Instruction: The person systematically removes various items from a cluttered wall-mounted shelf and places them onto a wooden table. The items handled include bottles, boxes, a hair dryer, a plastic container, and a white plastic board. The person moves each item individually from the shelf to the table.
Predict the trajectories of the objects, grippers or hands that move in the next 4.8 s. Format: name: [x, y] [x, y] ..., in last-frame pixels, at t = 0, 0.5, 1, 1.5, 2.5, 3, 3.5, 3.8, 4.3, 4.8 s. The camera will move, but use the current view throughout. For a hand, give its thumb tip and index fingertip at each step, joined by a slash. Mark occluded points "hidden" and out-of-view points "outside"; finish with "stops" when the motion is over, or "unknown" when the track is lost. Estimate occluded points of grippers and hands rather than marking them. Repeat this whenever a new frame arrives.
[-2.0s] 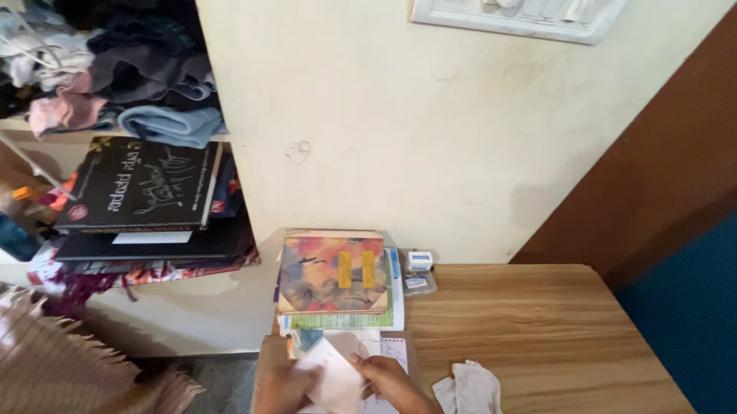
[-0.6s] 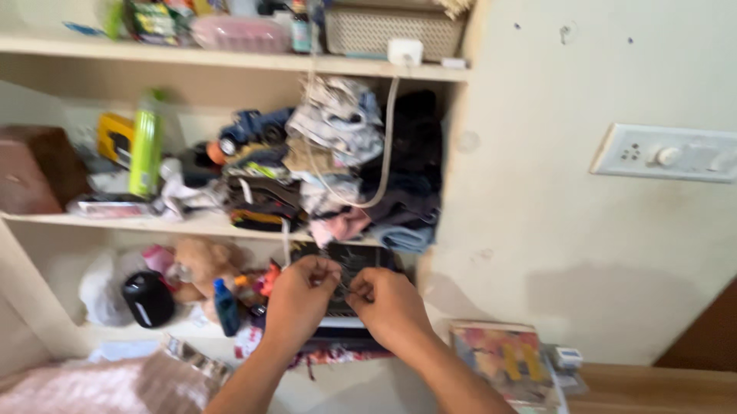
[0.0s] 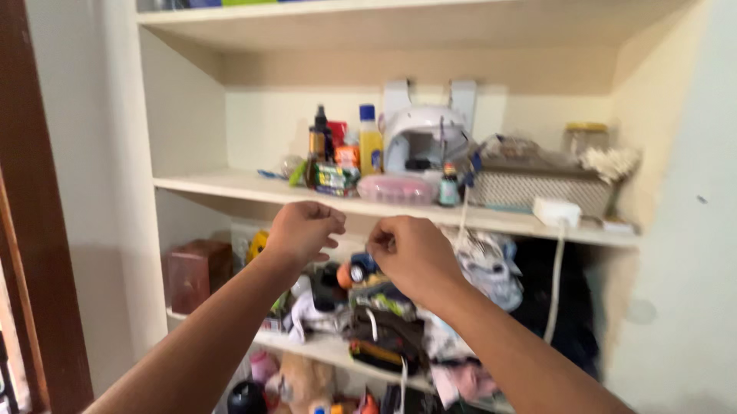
clear jar with pink contents: [289, 168] [289, 168] [289, 168] [282, 155] [269, 130] [285, 100] [417, 123] [629, 214] outside outside
blue pill blister strip: [269, 175] [269, 175] [269, 175] [266, 165] [258, 144] [268, 117] [390, 128] [584, 213] outside outside
left hand: [338, 224]/[342, 224] [301, 181]/[303, 180] [267, 147]/[269, 145] [276, 180]/[271, 164] [266, 152]/[266, 153] [276, 112]/[284, 114] [398, 123]/[409, 132] [582, 215]/[595, 225] outside outside
right hand: [372, 249]/[376, 247] [352, 191]/[353, 189] [299, 148]/[303, 143] [277, 175]/[283, 162] [264, 147]/[281, 118] [277, 122]/[303, 103] [404, 159]/[438, 118] [606, 270]/[653, 215] outside outside

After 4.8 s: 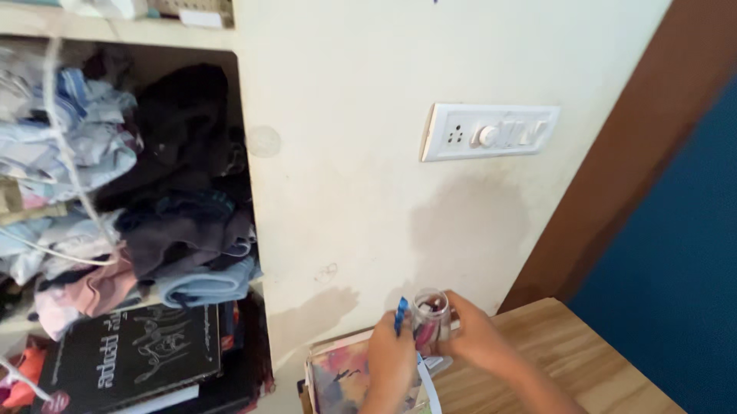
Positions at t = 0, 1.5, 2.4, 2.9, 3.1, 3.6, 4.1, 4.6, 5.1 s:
clear jar with pink contents: [431, 321] [475, 343] [482, 328] hidden hidden hidden hidden hidden hidden
blue pill blister strip: [401, 315] hidden hidden [526, 326] hidden hidden hidden hidden hidden
left hand: [405, 317]/[404, 320] [459, 342]/[450, 324] [467, 319]/[466, 317] [451, 256]/[448, 253] [407, 218]/[398, 215] unknown
right hand: [425, 352]/[429, 310] [473, 358]/[477, 338] [496, 341]/[497, 320] [478, 264]/[472, 251] [446, 255]/[439, 239] outside unknown

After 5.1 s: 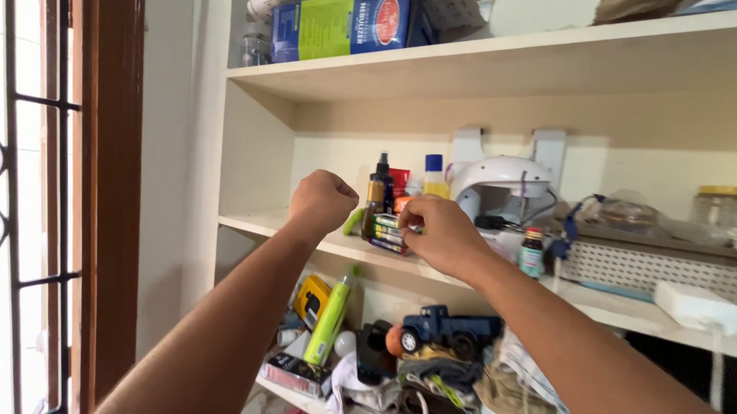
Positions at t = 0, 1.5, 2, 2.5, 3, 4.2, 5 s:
round green and white brush: [354, 221] [353, 216] [348, 205] [404, 200] outside hidden hidden
gold-capped amber bottle: [373, 209] [374, 217] [372, 207] [436, 204] outside hidden hidden
left hand: [350, 201]/[352, 201] [354, 217]/[360, 213] [354, 214]/[358, 203] [414, 207]/[424, 200] outside unknown
right hand: [405, 234]/[405, 227] [368, 196]/[391, 168] [360, 199]/[382, 185] [419, 193]/[433, 184] outside unknown

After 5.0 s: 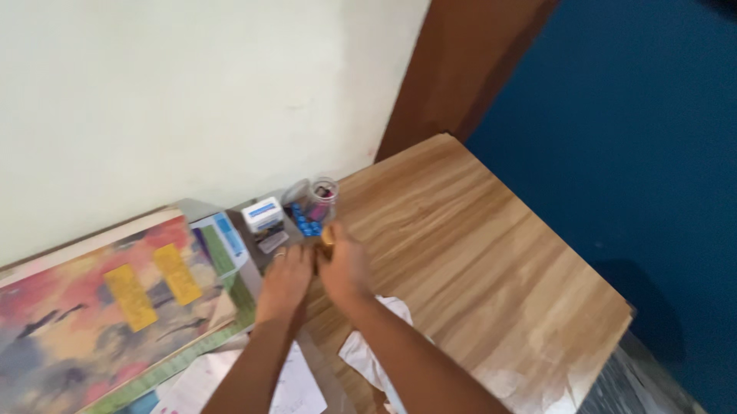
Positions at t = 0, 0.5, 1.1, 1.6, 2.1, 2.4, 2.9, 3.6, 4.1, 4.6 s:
folded pink paper slip: [207, 385] [207, 385] [207, 385] [210, 413] outside outside [294, 333] [413, 225] [411, 190] [405, 177]
brown folder with stacked papers: [271, 393] [271, 393] outside outside outside outside [313, 374] [419, 250] [423, 207] [427, 188]
left hand: [299, 274]/[306, 252] [294, 271]/[300, 252] outside/[188, 396] outside outside outside [197, 412]/[178, 386] [364, 270]/[347, 268] [369, 213]/[354, 213] [370, 214]/[347, 206]
right hand: [317, 246]/[327, 224] [316, 259]/[332, 231] [264, 369]/[302, 324] [279, 383]/[302, 360] [293, 379]/[293, 358] [295, 370]/[309, 343] [360, 298]/[365, 276] [449, 213]/[460, 190] [448, 215]/[467, 203] [429, 221]/[454, 208]

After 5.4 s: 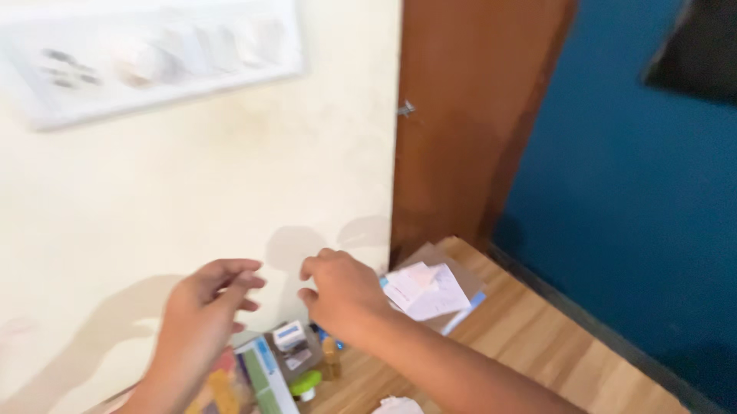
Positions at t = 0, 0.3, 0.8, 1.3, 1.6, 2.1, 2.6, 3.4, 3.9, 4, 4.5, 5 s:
left hand: [250, 275]/[257, 268] outside unknown
right hand: [305, 294]/[308, 283] outside unknown

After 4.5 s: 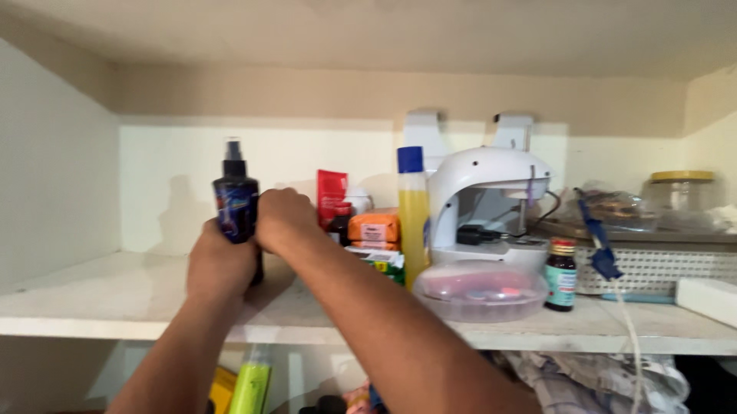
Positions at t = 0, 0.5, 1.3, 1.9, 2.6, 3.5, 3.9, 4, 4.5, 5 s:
dark blue spray bottle: [237, 212] [231, 212] [194, 197] [403, 151] outside outside outside outside outside outside
small black box: hidden hidden [241, 195] [482, 210] outside outside outside outside outside outside
left hand: [253, 235]/[232, 227] [253, 238]/[225, 229] [223, 210]/[209, 212] [444, 198]/[415, 189] outside outside outside outside outside outside
right hand: [268, 227]/[270, 219] [267, 256]/[279, 248] [228, 200]/[248, 204] [511, 218]/[485, 192] unknown

